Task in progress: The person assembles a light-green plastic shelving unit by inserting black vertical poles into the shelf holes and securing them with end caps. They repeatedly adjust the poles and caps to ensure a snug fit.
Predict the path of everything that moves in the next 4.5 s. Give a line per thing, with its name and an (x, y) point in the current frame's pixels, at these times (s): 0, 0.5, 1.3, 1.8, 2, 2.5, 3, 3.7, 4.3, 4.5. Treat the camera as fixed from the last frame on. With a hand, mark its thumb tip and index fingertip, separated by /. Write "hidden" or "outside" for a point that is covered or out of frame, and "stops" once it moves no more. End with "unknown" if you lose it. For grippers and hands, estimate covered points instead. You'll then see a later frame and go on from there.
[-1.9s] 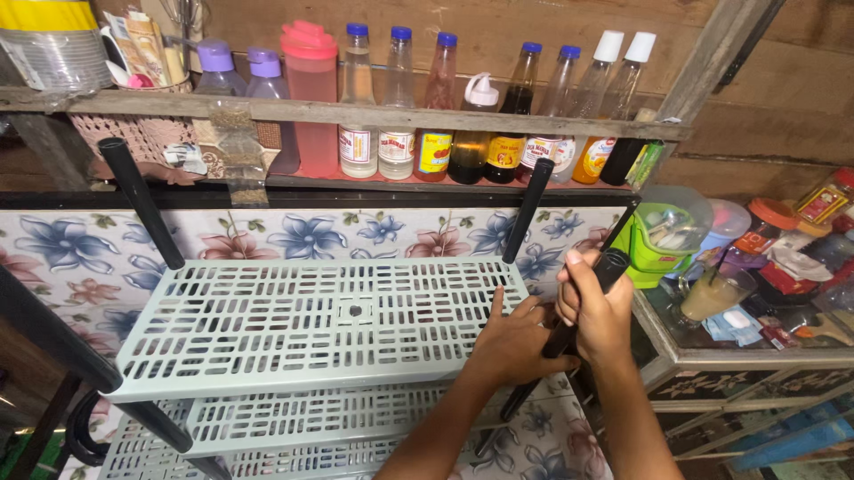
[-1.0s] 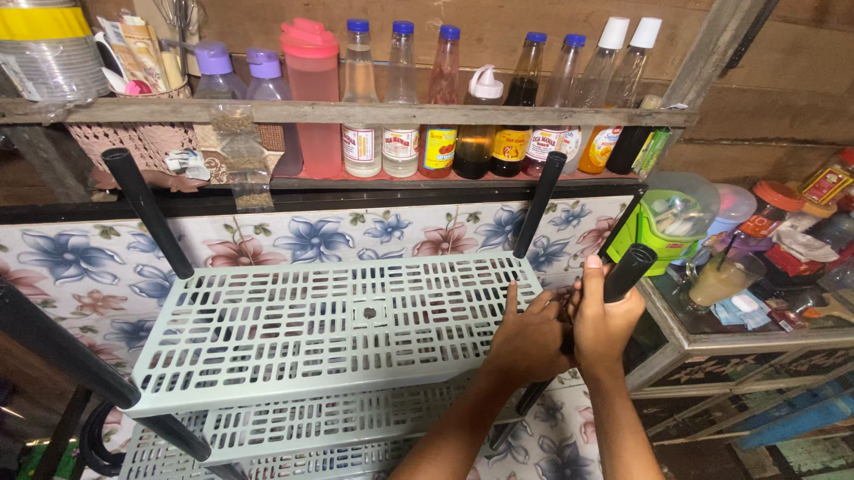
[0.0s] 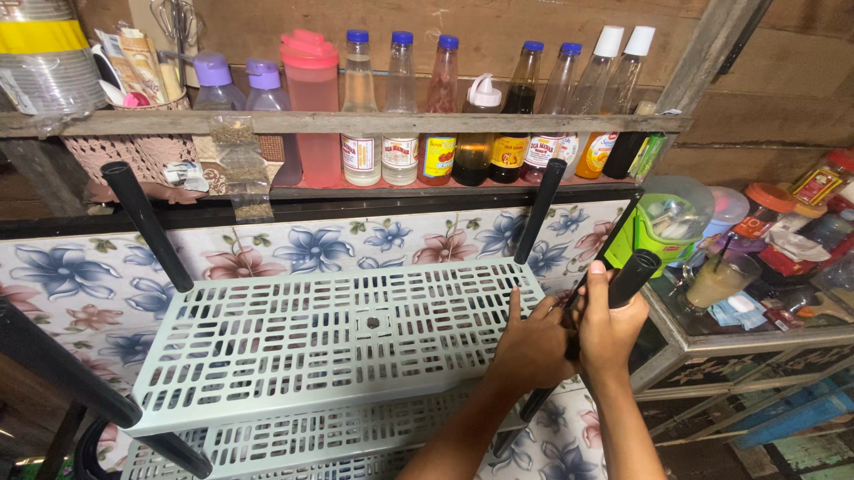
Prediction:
left hand: (582, 363)/(575, 329) (584, 363)/(571, 334) (601, 371)/(585, 317) (586, 370)/(567, 335) (600, 368)/(581, 318) (582, 364)/(574, 335) (599, 366)/(565, 325) stops
right hand: (595, 266)/(589, 290) (595, 266)/(590, 287) (592, 267)/(586, 291) (612, 249)/(608, 273) (610, 241)/(603, 283) (617, 242)/(609, 260) (622, 250)/(603, 259) (661, 246)/(604, 267) (677, 232)/(610, 268) (634, 251)/(604, 255)

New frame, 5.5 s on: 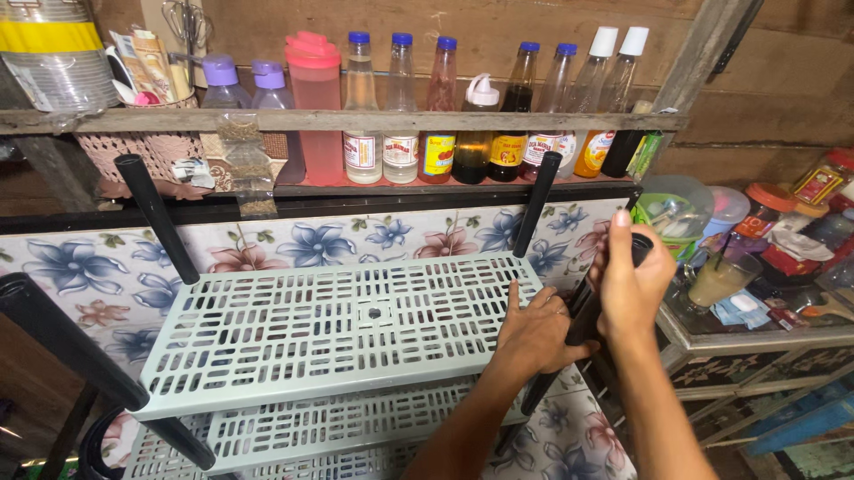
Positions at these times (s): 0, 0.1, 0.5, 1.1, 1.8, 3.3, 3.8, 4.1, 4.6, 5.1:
left hand: (597, 352)/(564, 315) (595, 350)/(570, 324) (595, 352)/(568, 326) (596, 349)/(567, 326) (597, 350)/(566, 317) (596, 349)/(566, 326) (598, 350)/(566, 326) (597, 349)/(563, 326) (597, 349)/(568, 325) (597, 355)/(557, 331)
right hand: (621, 218)/(606, 244) (613, 209)/(601, 251) (612, 218)/(604, 233) (607, 224)/(596, 248) (599, 226)/(589, 248) (612, 225)/(597, 237) (613, 217)/(605, 251) (613, 229)/(609, 231) (615, 212)/(608, 244) (619, 217)/(611, 253)

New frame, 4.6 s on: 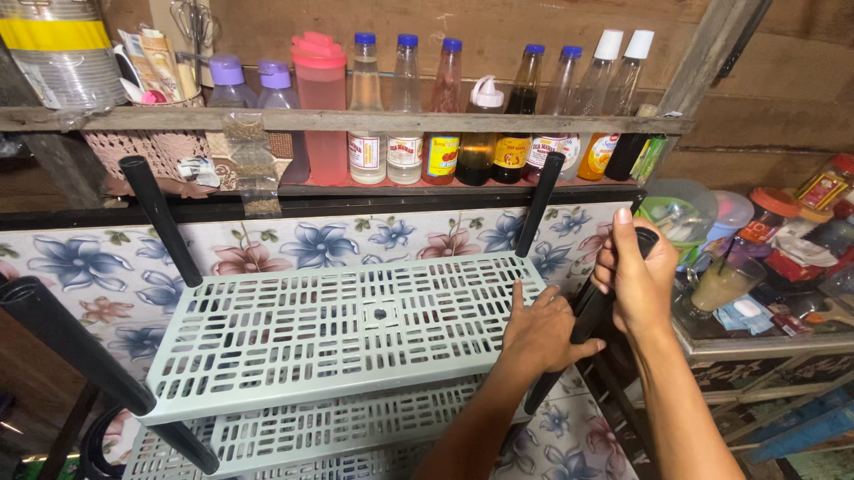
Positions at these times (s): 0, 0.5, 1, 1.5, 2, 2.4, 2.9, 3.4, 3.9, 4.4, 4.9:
left hand: (602, 350)/(573, 326) (602, 357)/(562, 332) (583, 350)/(580, 307) (582, 351)/(576, 320) (596, 358)/(572, 332) (585, 355)/(565, 325) (596, 357)/(568, 339) (596, 356)/(571, 337) (597, 365)/(572, 326) (605, 362)/(565, 335) (598, 368)/(574, 340)
right hand: (624, 214)/(617, 245) (628, 219)/(620, 255) (612, 236)/(600, 250) (613, 240)/(612, 249) (615, 224)/(605, 263) (616, 234)/(614, 248) (606, 228)/(607, 263) (610, 222)/(611, 260) (622, 226)/(618, 237) (615, 217)/(614, 255) (611, 213)/(614, 257)

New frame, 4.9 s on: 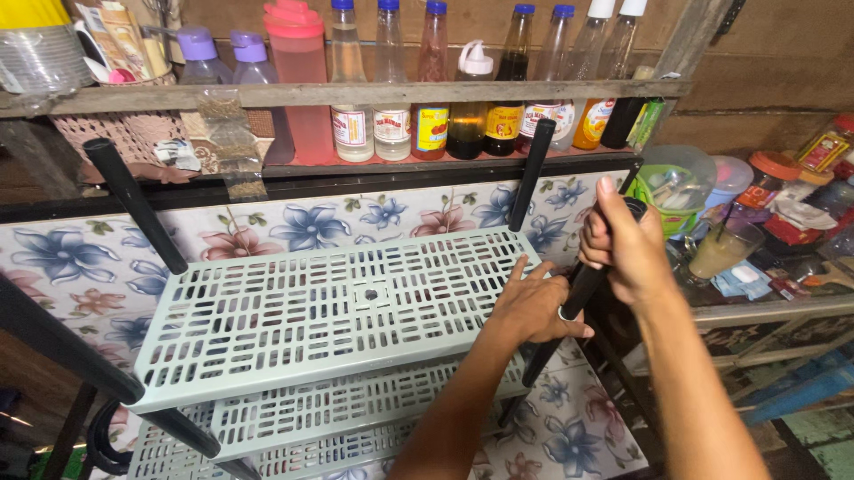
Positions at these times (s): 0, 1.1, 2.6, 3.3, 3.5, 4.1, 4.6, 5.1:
right hand: (604, 184)/(607, 229) (615, 188)/(599, 201) (604, 194)/(604, 196) (611, 193)/(610, 195) (622, 192)/(617, 195) (619, 190)/(618, 194) (615, 183)/(595, 207) (610, 181)/(598, 192)

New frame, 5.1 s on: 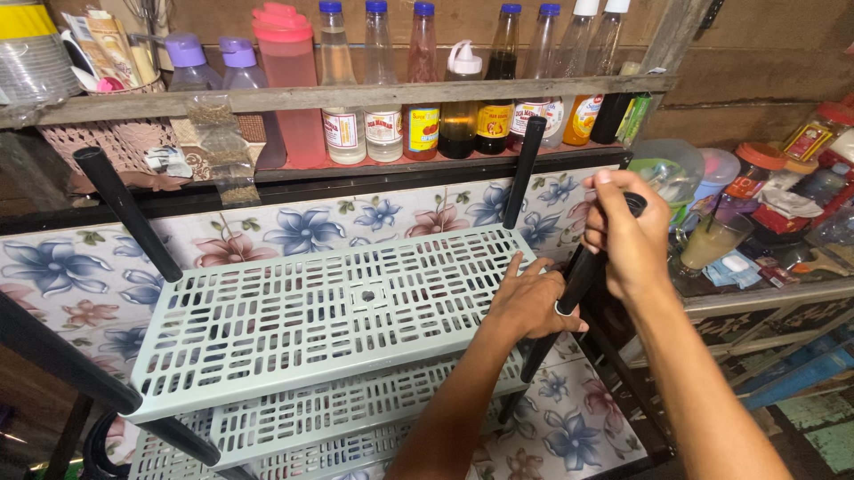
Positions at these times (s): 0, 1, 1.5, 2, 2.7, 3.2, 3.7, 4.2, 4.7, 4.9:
left hand: (585, 337)/(567, 319) (585, 336)/(566, 318) (585, 336)/(567, 318) (584, 335)/(566, 316) (585, 337)/(568, 319) (587, 337)/(569, 312) (586, 338)/(568, 320) (587, 338)/(567, 319) (601, 324)/(561, 303) (597, 328)/(560, 314)
right hand: (601, 177)/(590, 188) (614, 183)/(653, 179) (629, 201)/(636, 188) (624, 212)/(636, 181) (616, 210)/(636, 180) (618, 216)/(638, 177) (620, 222)/(661, 180) (614, 219)/(654, 171) (615, 210)/(637, 171) (626, 219)/(636, 185)

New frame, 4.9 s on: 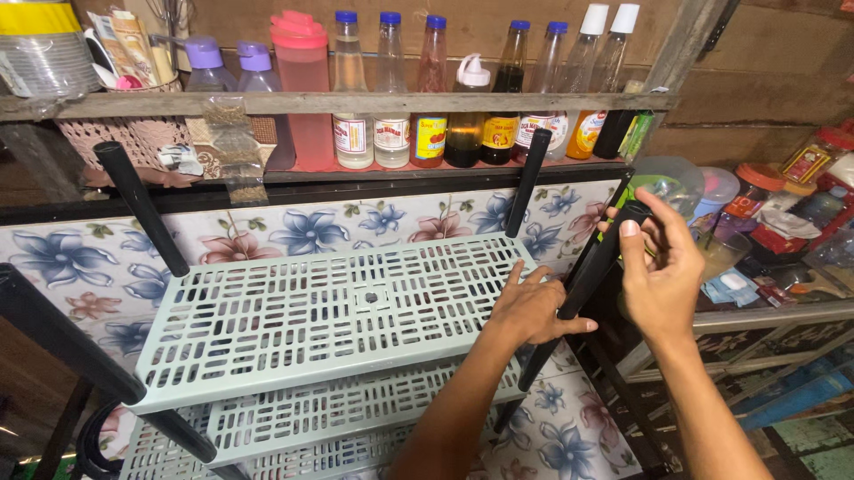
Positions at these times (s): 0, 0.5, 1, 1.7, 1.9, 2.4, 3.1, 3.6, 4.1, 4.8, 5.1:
black plastic pole: (599, 263) (597, 261) (596, 262) (597, 264) (598, 263) (597, 261) (596, 263) (624, 237) (565, 253) (351, 294) (345, 308)
left hand: (593, 334)/(557, 320) (592, 334)/(556, 316) (593, 335)/(559, 323) (595, 336)/(562, 314) (595, 337)/(562, 318) (593, 336)/(561, 318) (593, 337)/(565, 319) (588, 308)/(562, 288) (492, 268)/(454, 233) (279, 314)/(254, 290) (283, 320)/(255, 302)
right hand: (625, 226)/(636, 194) (620, 226)/(636, 189) (618, 221)/(630, 190) (609, 224)/(629, 195) (627, 225)/(641, 189) (618, 226)/(645, 184) (625, 234)/(638, 199) (668, 200)/(688, 170) (645, 265)/(658, 237) (413, 301)/(428, 267) (394, 322)/(426, 282)

